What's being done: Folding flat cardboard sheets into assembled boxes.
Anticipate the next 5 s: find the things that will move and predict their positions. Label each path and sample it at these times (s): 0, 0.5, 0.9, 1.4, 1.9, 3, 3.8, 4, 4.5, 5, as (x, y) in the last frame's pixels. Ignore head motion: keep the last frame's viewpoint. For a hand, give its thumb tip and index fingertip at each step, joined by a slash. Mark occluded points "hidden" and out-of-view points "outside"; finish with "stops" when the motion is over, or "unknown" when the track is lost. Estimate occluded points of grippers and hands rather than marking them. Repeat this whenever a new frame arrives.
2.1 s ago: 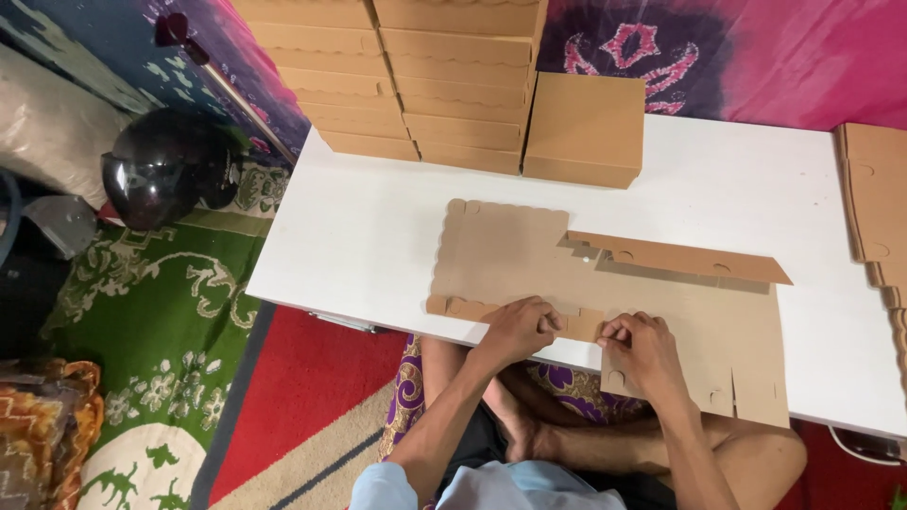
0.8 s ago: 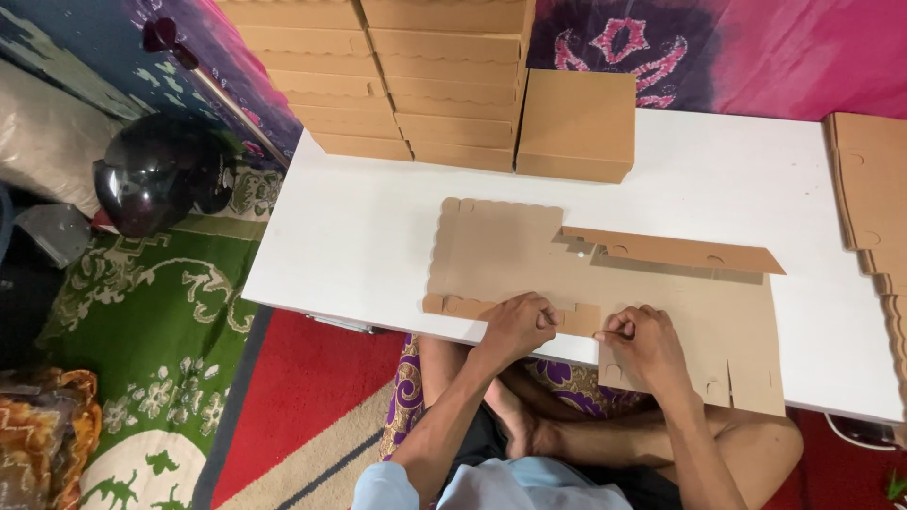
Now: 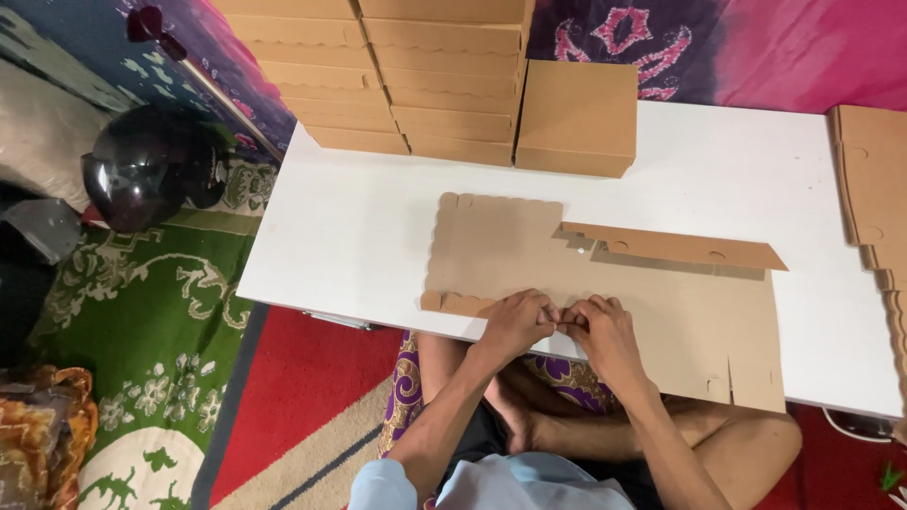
left hand: (550, 328)/(548, 325) (548, 326)/(551, 324) (547, 327)/(551, 323) (547, 330)/(552, 328) (557, 324)/(549, 320) (596, 323)/(581, 281) (554, 324)/(540, 271) (553, 324)/(537, 275) (549, 325)/(544, 273) (543, 328)/(553, 279)
right hand: (562, 329)/(567, 323) (600, 335)/(615, 329) (602, 336)/(611, 332) (557, 328)/(572, 320) (593, 335)/(608, 325) (598, 335)/(610, 329) (596, 333)/(593, 324) (570, 327)/(573, 317) (557, 326)/(574, 318) (563, 329)/(579, 316)

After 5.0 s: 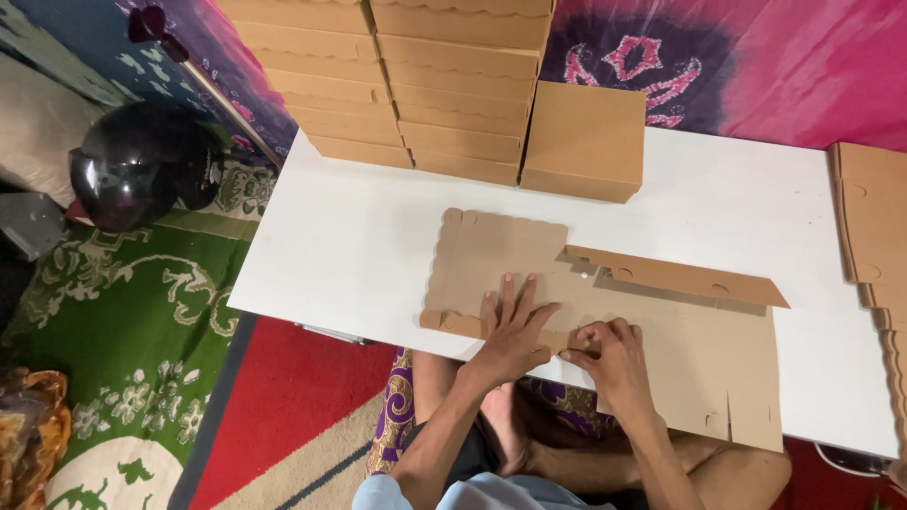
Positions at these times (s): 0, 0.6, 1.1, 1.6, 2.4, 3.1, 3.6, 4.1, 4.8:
right hand: (563, 356)/(578, 342) (597, 368)/(608, 358) (563, 353)/(580, 342) (580, 356)/(608, 352) (562, 351)/(571, 344) (582, 360)/(585, 354) (560, 355)/(571, 351) (595, 364)/(605, 360) (560, 355)/(574, 349)

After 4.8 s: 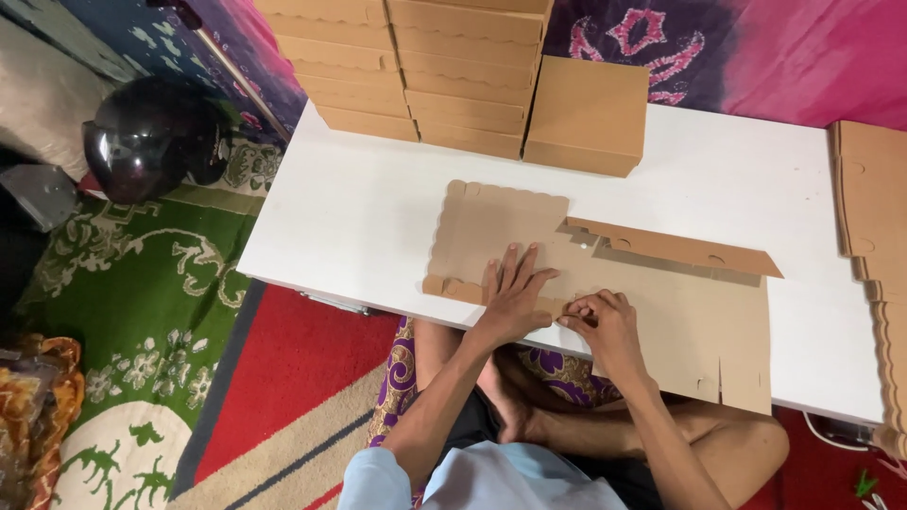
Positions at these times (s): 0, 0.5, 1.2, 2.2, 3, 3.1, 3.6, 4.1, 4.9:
left hand: (546, 319)/(554, 274) (545, 320)/(553, 274) (548, 321)/(554, 276) (549, 319)/(556, 275) (469, 293)/(481, 279) (458, 296)/(464, 283) (448, 293)/(443, 279) (431, 291)/(430, 278) (426, 291)/(428, 280)
right hand: (557, 321)/(571, 315) (578, 324)/(594, 322) (557, 319)/(567, 312) (578, 319)/(582, 316) (495, 311)/(509, 309) (494, 307)/(509, 306) (463, 294)/(482, 291) (441, 293)/(458, 288) (444, 290)/(457, 290)

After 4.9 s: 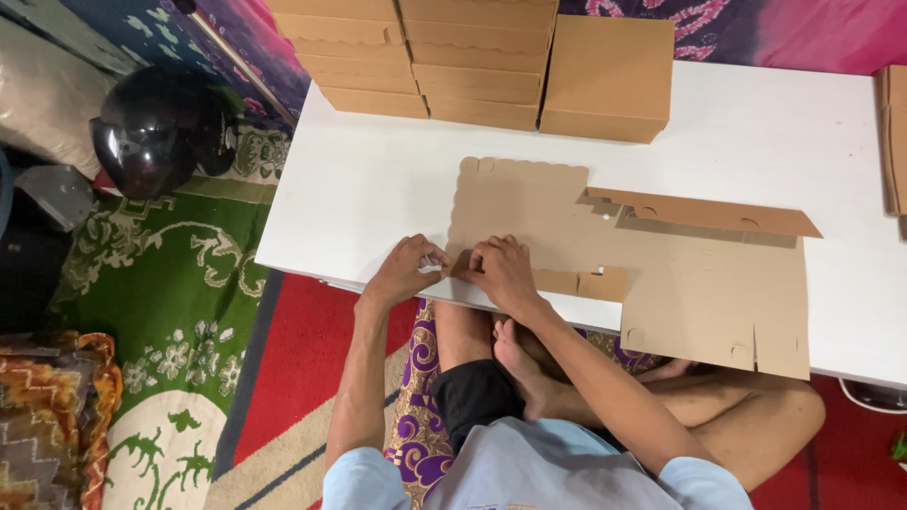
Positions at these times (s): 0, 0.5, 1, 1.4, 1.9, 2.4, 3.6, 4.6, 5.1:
left hand: (445, 277)/(446, 266) (446, 277)/(445, 267) (463, 278)/(458, 274) (469, 281)/(460, 273) (467, 284)/(462, 274) (468, 285)/(465, 276) (456, 286)/(458, 272) stops
right hand: (463, 275)/(476, 274) (460, 276)/(475, 273) (480, 279)/(486, 270) (480, 280)/(486, 274) (530, 290)/(542, 279) (565, 293)/(577, 282) (484, 283)/(507, 278) (476, 276)/(489, 274) (487, 280)/(492, 275)

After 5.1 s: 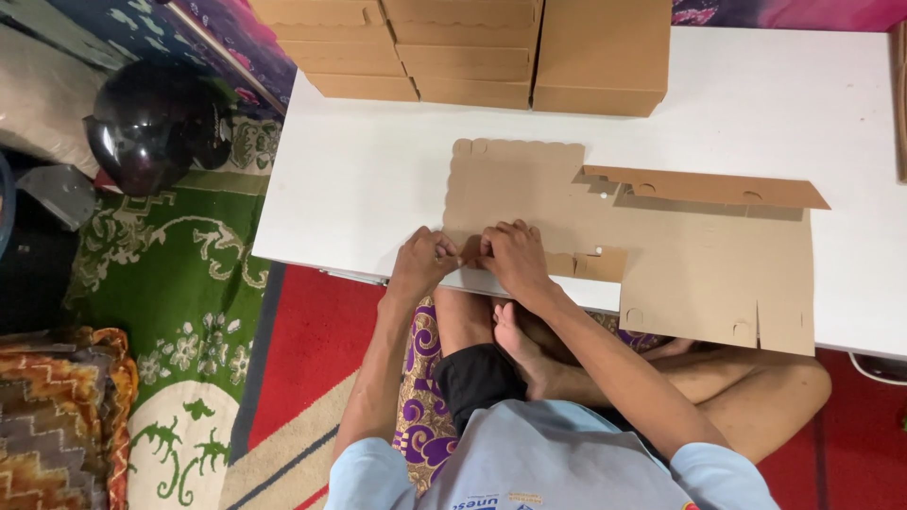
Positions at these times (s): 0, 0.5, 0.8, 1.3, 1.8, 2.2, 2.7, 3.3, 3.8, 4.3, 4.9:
flat die-cut cardboard box sheet: (624, 228) (629, 222) (632, 237) (627, 239) (631, 239) (631, 236) (633, 236) (632, 238) stops
left hand: (456, 265)/(452, 257) (477, 261)/(456, 263) (472, 266)/(452, 259) (469, 266)/(453, 257) (467, 269)/(451, 260) (460, 268)/(450, 259) (536, 283)/(534, 272) (562, 280)/(559, 278) (570, 285)/(561, 270) (567, 291)/(572, 279) (577, 296)/(573, 284)
right hand: (484, 262)/(488, 256) (500, 264)/(510, 255) (492, 269)/(510, 258) (491, 264)/(500, 252) (535, 280)/(552, 265) (555, 280)/(571, 267) (566, 282)/(584, 259) (574, 282)/(592, 281) (577, 292)/(602, 283) (614, 299)/(625, 294) (581, 294)/(595, 290)

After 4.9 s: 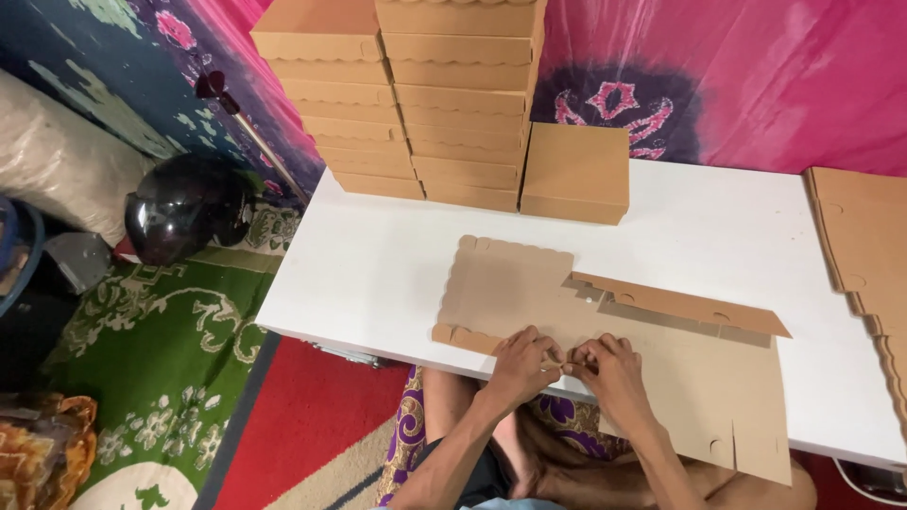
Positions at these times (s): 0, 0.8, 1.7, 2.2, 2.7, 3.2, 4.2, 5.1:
right hand: (563, 370)/(576, 368) (602, 380)/(593, 372) (577, 377)/(582, 367) (581, 375)/(590, 364) (562, 366)/(575, 354) (570, 376)/(580, 356) (564, 368)/(567, 366) (564, 370)/(570, 369)

